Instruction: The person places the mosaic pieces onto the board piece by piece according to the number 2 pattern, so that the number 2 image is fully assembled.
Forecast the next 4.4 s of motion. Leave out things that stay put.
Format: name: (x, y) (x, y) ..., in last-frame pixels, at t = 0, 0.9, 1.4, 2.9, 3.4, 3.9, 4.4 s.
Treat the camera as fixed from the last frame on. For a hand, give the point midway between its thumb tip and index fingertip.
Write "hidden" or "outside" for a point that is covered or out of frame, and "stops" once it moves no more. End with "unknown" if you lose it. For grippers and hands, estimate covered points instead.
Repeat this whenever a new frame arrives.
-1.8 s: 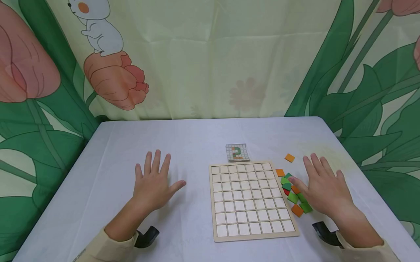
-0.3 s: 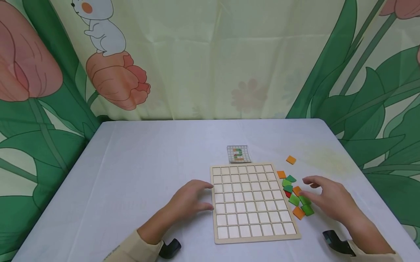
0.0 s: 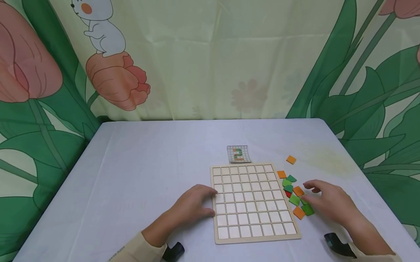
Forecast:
light green square tile: (304, 201) (305, 198) (304, 197) (283, 183) (269, 176) (258, 172) (247, 172)
right hand: (305, 193) (307, 199) (307, 197) (286, 185) (272, 177) (260, 173) (250, 172)

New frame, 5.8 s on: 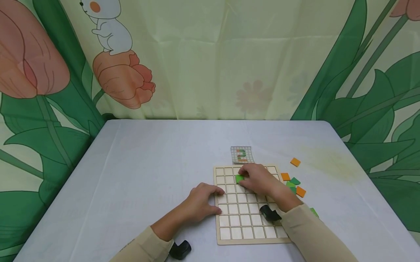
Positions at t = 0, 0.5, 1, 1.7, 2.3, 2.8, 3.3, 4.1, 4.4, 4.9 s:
right hand: (241, 179) (240, 179) (240, 178) (249, 178) (272, 179) (290, 180) (293, 180) (288, 176) stops

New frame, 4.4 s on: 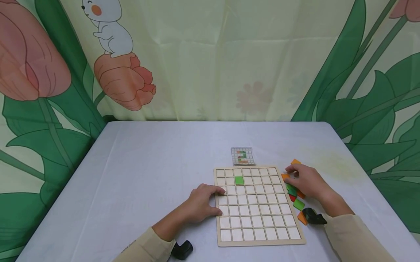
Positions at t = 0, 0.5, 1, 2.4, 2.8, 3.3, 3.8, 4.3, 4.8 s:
orange square tile: (285, 177) (285, 176) (285, 175) (286, 172) (279, 170) (266, 172) (255, 174) (250, 178) (248, 179)
right hand: (288, 177) (288, 177) (289, 176) (289, 174) (281, 170) (268, 171) (257, 173) (252, 177) (250, 179)

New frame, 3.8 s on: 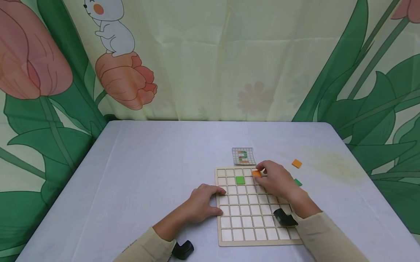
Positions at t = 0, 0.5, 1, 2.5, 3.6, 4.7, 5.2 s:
orange square tile: (257, 174) (251, 178) stops
right hand: (258, 173) (253, 177) (251, 178) (252, 179) (284, 177) (301, 181) (299, 181)

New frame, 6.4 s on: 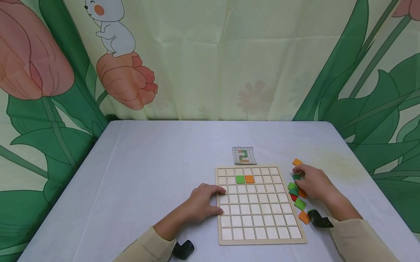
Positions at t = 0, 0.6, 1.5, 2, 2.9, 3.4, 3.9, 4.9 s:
dark green quarter-circle tile: (296, 177) (296, 176) (296, 175) (296, 175) (283, 172) (271, 175) (261, 177) (257, 179)
right hand: (297, 178) (299, 178) (299, 177) (299, 177) (284, 173) (271, 176) (262, 179) (259, 180)

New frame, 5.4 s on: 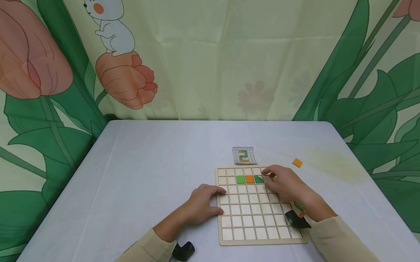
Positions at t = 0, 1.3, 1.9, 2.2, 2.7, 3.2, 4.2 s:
orange square tile: hidden hidden (302, 191) (302, 191) (304, 188) (303, 184) (276, 182)
right hand: (265, 179) (298, 189) (302, 189) (304, 190) (306, 189) (304, 185) (277, 183)

